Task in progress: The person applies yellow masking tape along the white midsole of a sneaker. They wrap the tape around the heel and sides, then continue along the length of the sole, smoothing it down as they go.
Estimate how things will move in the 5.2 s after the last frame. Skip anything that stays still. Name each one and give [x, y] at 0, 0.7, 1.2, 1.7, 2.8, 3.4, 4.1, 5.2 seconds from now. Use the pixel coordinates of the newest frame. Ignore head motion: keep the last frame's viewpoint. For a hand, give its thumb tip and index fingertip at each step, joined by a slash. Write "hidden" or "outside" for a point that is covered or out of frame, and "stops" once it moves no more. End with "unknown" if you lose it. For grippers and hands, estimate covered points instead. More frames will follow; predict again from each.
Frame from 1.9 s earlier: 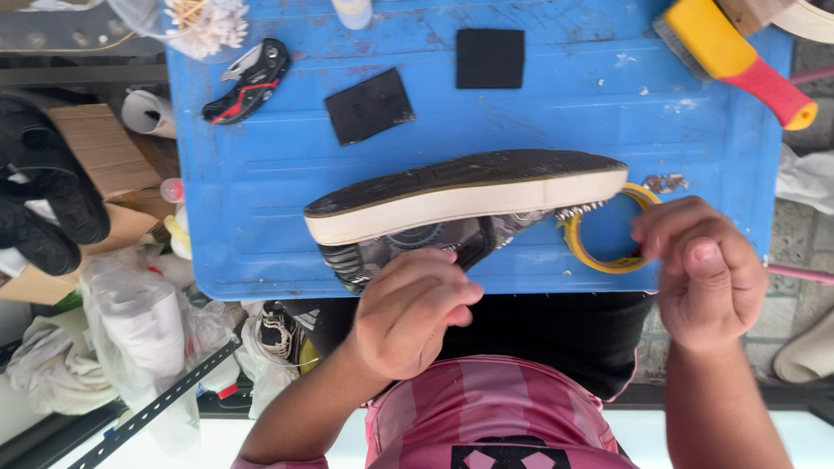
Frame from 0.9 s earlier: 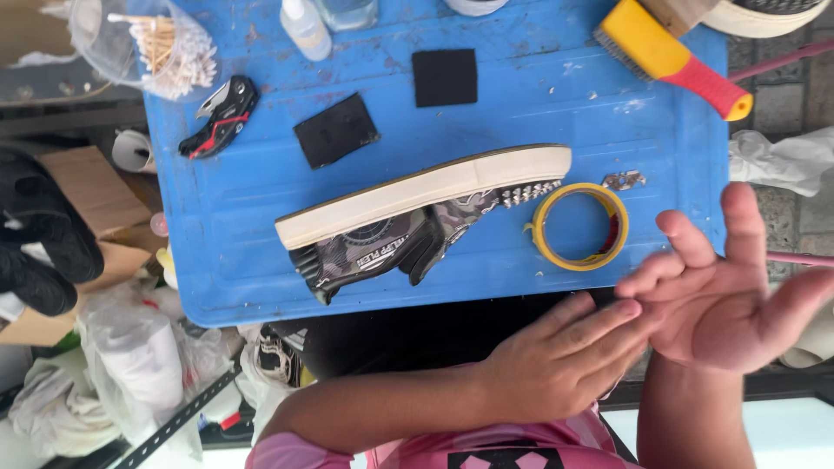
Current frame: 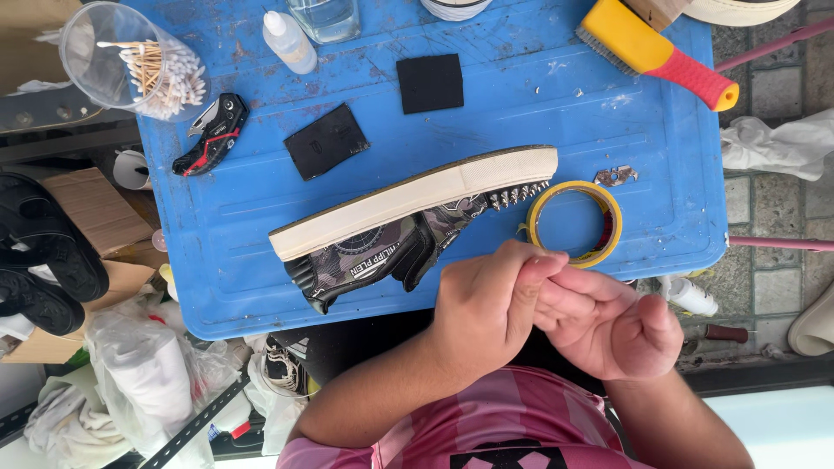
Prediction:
camouflage studded sneaker with white midsole: [407, 224] [407, 224] [407, 224] [407, 224] [415, 225] [419, 231] stops
yellow masking tape roll: [573, 224] [570, 223] [538, 289] [536, 270] [584, 241] [579, 252] [570, 258] [569, 258]
left hand: [551, 267]/[560, 245] [364, 321]/[348, 316] [486, 334]/[466, 301] [462, 309]/[452, 276] [441, 257]/[425, 257] [444, 259]/[428, 266] [448, 261]/[432, 269] [450, 258]/[434, 270]
right hand: [665, 292]/[562, 267] [564, 279]/[569, 258] [536, 352]/[539, 326] [531, 342]/[535, 309] [568, 287]/[510, 246] [558, 284]/[500, 242] stops

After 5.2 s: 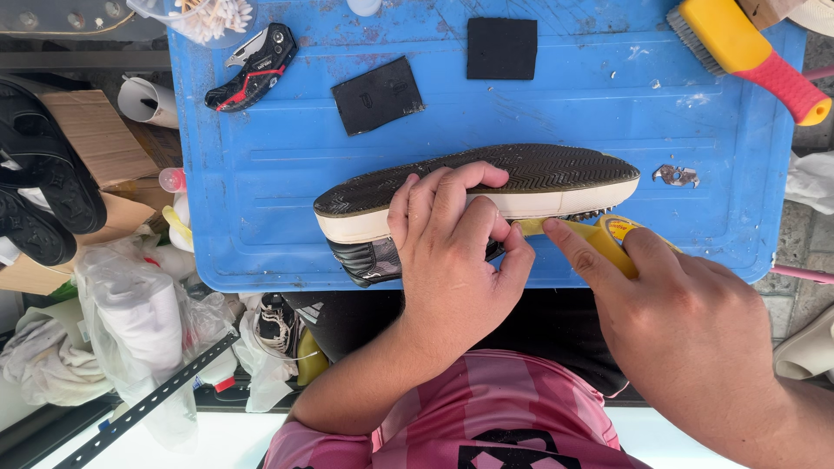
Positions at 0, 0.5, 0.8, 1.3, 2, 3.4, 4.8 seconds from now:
yellow masking tape roll: [639, 254] [643, 251] [642, 251] [647, 249] [644, 249] [631, 247] [664, 244]
left hand: [514, 237]/[498, 248] [515, 237]/[498, 249] [512, 233]/[495, 246] [509, 230]/[495, 192] [511, 230]/[514, 172] [549, 220]/[537, 162] [549, 212]/[541, 161]
right hand: [619, 275]/[561, 226] [622, 274]/[560, 224] [620, 272]/[560, 223] [616, 274]/[563, 227] [618, 275]/[560, 224] [591, 280]/[573, 228] [611, 264]/[581, 218]

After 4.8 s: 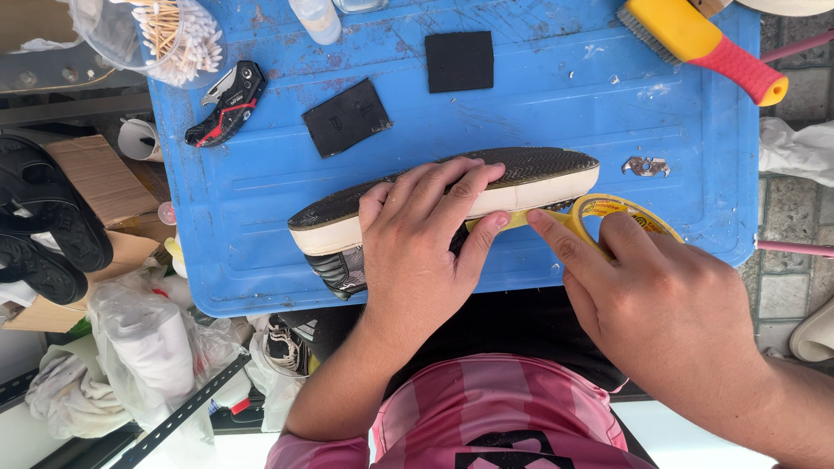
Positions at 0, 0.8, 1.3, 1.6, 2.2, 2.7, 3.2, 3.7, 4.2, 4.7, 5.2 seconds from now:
yellow masking tape roll: [625, 237] [628, 233] [627, 235] [630, 234] [631, 239] [630, 243] [636, 238] [649, 220] [652, 216] stops
left hand: [507, 216]/[494, 167] [504, 213]/[493, 165] [460, 222]/[488, 166] [469, 228]/[484, 166] [467, 224]/[495, 166] [474, 229]/[497, 174] [536, 228]/[560, 163] [531, 208]/[555, 160] stops
right hand: [578, 261]/[543, 218] [581, 257]/[543, 216] [579, 260]/[541, 218] [583, 263]/[542, 217] [577, 264]/[543, 216] [572, 266]/[543, 219] [573, 264]/[553, 216] [608, 257]/[568, 210] [607, 246]/[567, 205] [614, 247]/[570, 206] [603, 244]/[568, 201]

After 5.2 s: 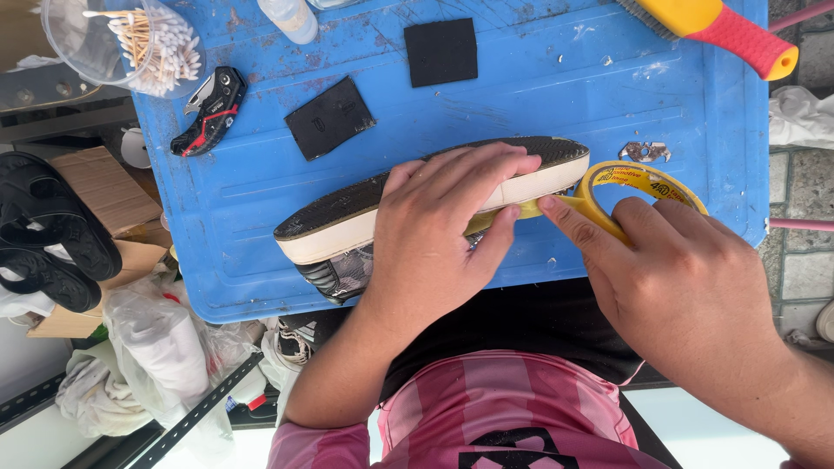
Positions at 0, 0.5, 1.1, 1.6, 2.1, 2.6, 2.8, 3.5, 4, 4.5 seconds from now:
camouflage studded sneaker with white midsole: [426, 215] [431, 212] [435, 210] [434, 210] [432, 209] [432, 210] [429, 219] [426, 270] [490, 385] [489, 375]
yellow masking tape roll: [641, 210] [636, 216] [646, 210] [646, 210] [629, 213] [623, 213] [618, 212] [645, 251] [673, 333] [655, 328]
left hand: [514, 210]/[527, 162] [529, 205]/[515, 165] [529, 204]/[518, 163] [530, 203]/[516, 163] [529, 203]/[515, 161] [526, 201]/[514, 159] [526, 206]/[514, 165] [562, 245]/[574, 158] [552, 358]/[574, 258] [541, 355]/[564, 263]
right hand: [592, 243]/[552, 201] [596, 245]/[574, 206] [608, 236]/[568, 195] [607, 233]/[565, 192] [598, 235]/[563, 194] [583, 236]/[558, 196] [583, 235]/[559, 195] [604, 269]/[580, 239] [680, 364]/[600, 339] [656, 362]/[579, 333]

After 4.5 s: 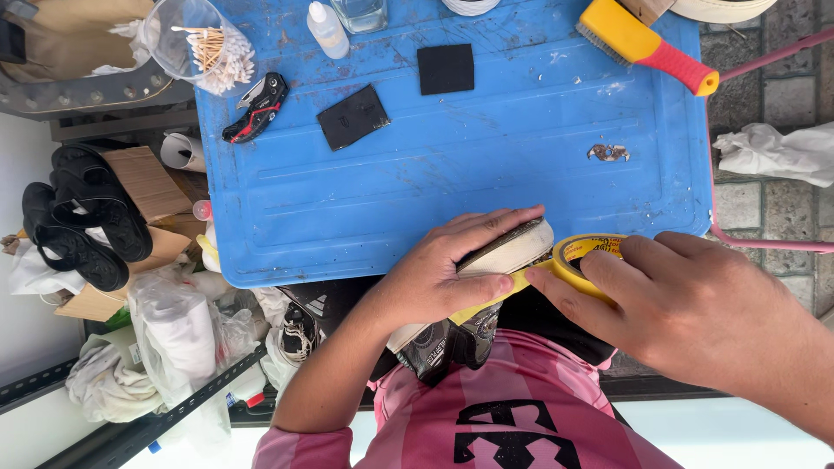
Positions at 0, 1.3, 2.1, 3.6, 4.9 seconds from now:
camouflage studded sneaker with white midsole: [467, 302] [455, 312] [444, 310] [439, 311] [429, 308]
yellow masking tape roll: [605, 268] [588, 287] [564, 300] [554, 294] [548, 289]
left hand: [510, 285]/[532, 210] [502, 295]/[537, 229] [468, 296]/[521, 251] [474, 295]/[507, 251] [454, 301]/[496, 249]
right hand: [607, 300]/[543, 272] [580, 315]/[527, 279] [554, 337]/[511, 306] [540, 337]/[500, 288] [535, 330]/[499, 289]

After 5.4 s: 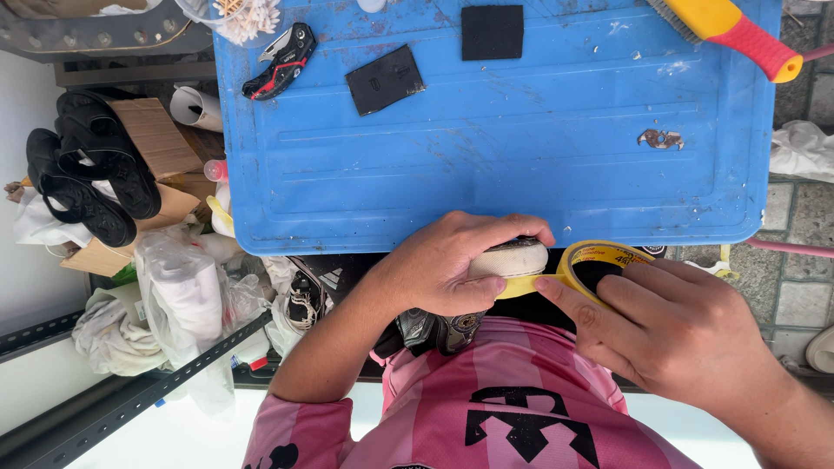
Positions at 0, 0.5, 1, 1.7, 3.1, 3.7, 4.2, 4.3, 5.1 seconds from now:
camouflage studded sneaker with white midsole: [464, 297] [464, 297] [451, 282] [454, 280] [474, 284] stops
yellow masking tape roll: [610, 279] [588, 277] hidden hidden [566, 284] [567, 294] [567, 298] [569, 299] [566, 287]
left hand: [491, 287]/[550, 237] [496, 281]/[546, 234] [473, 238]/[535, 215] [485, 231]/[548, 218] [509, 261]/[545, 228] [510, 261]/[550, 229] [512, 263]/[550, 230] [516, 266]/[550, 230] [510, 265]/[539, 232]
right hand: [572, 333]/[543, 280] [574, 322]/[542, 276] [550, 284]/[522, 250] [554, 280]/[529, 246] [544, 307]/[530, 261] [548, 308]/[529, 263] [551, 310]/[533, 264] [555, 311]/[537, 266] [548, 309]/[543, 263]

